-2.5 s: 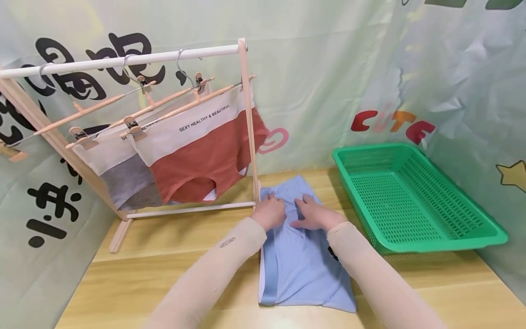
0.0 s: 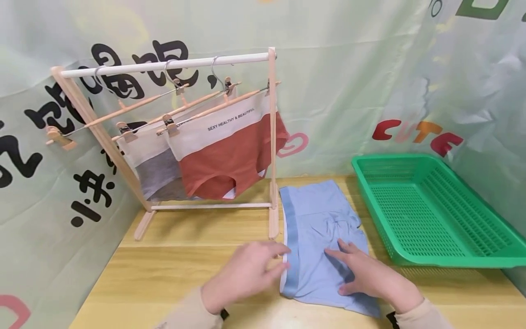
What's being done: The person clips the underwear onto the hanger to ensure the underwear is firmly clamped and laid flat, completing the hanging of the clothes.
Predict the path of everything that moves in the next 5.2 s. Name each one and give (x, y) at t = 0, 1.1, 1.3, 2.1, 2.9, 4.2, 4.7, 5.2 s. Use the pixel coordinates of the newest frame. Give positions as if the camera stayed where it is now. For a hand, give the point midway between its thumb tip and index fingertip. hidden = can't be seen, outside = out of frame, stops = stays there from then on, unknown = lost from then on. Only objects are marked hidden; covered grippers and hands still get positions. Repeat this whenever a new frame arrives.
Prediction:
wooden clip hanger: (122, 111) (123, 110) (124, 111) (127, 110) (119, 108) (133, 150) (241, 214) (251, 229)
left hand: (295, 261) (74, 122) (79, 122) (101, 125) (93, 127) (110, 170) (214, 225) (232, 247)
right hand: (338, 271) (345, 276) (339, 269) (326, 253) (275, 180) (281, 179) (295, 192) (297, 207)

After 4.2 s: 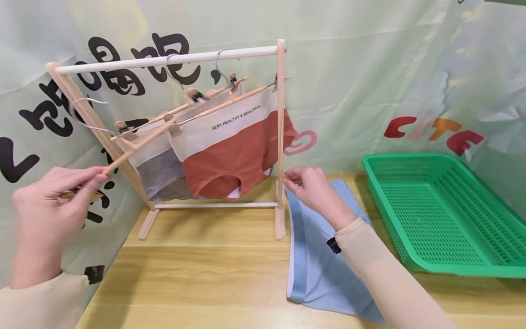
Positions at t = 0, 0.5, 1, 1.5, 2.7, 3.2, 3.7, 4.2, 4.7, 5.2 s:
light blue boxer briefs: (322, 254) (322, 254) (322, 254) (322, 254) (322, 254) (322, 254) (347, 244) (347, 247) (342, 243) (341, 240)
wooden clip hanger: (133, 151) (246, 215) (256, 231) (271, 247) stops
left hand: (108, 173) (218, 229) (237, 251) (268, 280) (277, 282) (274, 291) (277, 307) (275, 301) stops
right hand: (288, 180) (303, 194) (305, 210) (289, 198) (305, 281) (310, 283) (305, 316) (308, 302) (304, 287) (305, 278)

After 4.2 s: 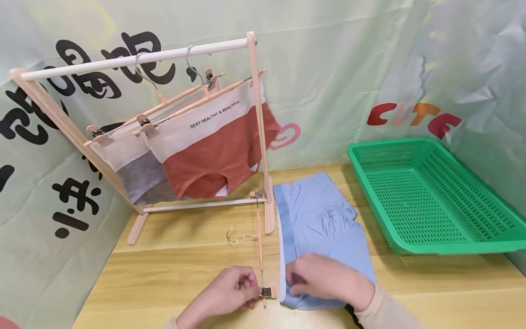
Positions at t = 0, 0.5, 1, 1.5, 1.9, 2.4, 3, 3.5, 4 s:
light blue boxer briefs: (321, 238) (318, 234) (318, 231) (320, 254) (321, 250) (320, 255) (318, 259) (318, 240) (318, 243)
left hand: (263, 295) (263, 295) (264, 295) (292, 305) (288, 308) stops
right hand: (296, 293) (292, 279) (293, 270) (289, 250) (292, 247) (289, 255) (286, 267) (287, 273) (282, 269)

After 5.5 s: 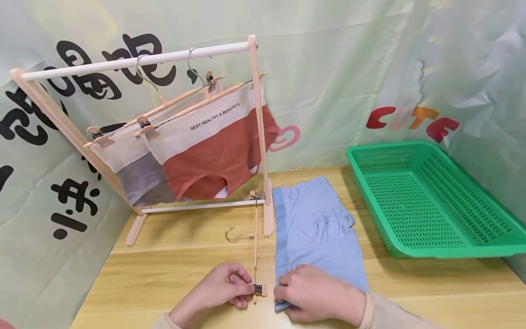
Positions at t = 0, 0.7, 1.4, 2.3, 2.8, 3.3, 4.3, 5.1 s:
light blue boxer briefs: (317, 241) (317, 239) (317, 240) (317, 240) (315, 250) (308, 249) (318, 254) (320, 251)
wooden clip hanger: (256, 239) (255, 238) (257, 237) (264, 238) (264, 237) (263, 238) (263, 234) (270, 232)
left hand: (257, 291) (257, 291) (262, 289) (269, 292) (261, 234) (261, 194) (257, 180) (269, 175)
right hand: (290, 308) (296, 297) (297, 299) (288, 301) (287, 211) (279, 191) (285, 175) (287, 168)

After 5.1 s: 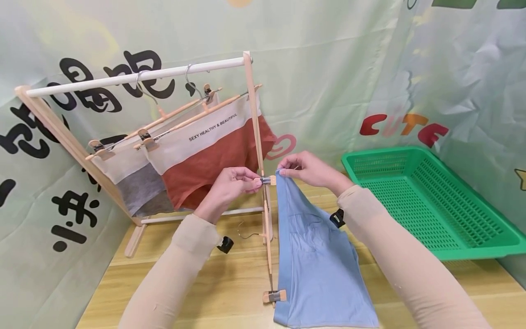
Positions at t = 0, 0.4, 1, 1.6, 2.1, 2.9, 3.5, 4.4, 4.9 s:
light blue boxer briefs: (317, 256) (318, 256) (317, 256) (317, 262) (318, 267) (322, 268) (321, 268) (303, 267) (244, 248)
wooden clip hanger: (268, 238) (268, 236) (271, 233) (268, 246) (271, 261) (273, 261) (272, 261) (266, 237) (236, 202)
left hand: (265, 182) (267, 181) (272, 179) (268, 192) (267, 211) (267, 255) (284, 296) (259, 276) (211, 227)
right hand: (284, 174) (284, 174) (281, 172) (290, 195) (317, 206) (311, 203) (305, 211) (307, 211) (303, 188)

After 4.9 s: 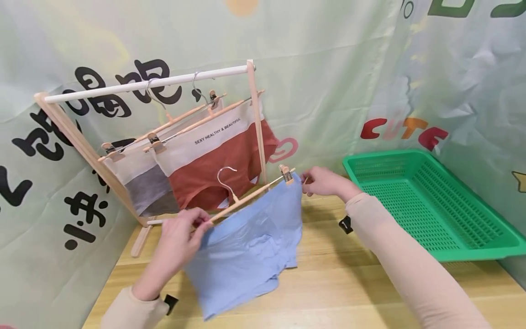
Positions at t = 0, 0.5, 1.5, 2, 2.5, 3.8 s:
light blue boxer briefs: (247, 247) (216, 219) (201, 180) (219, 171) (189, 178) (192, 175)
wooden clip hanger: (239, 203) (204, 181) (206, 118) (224, 110) (181, 119) (181, 112)
left hand: (215, 227) (172, 203) (158, 137) (187, 128) (149, 143) (152, 130)
right hand: (304, 189) (280, 170) (269, 158) (270, 160) stops

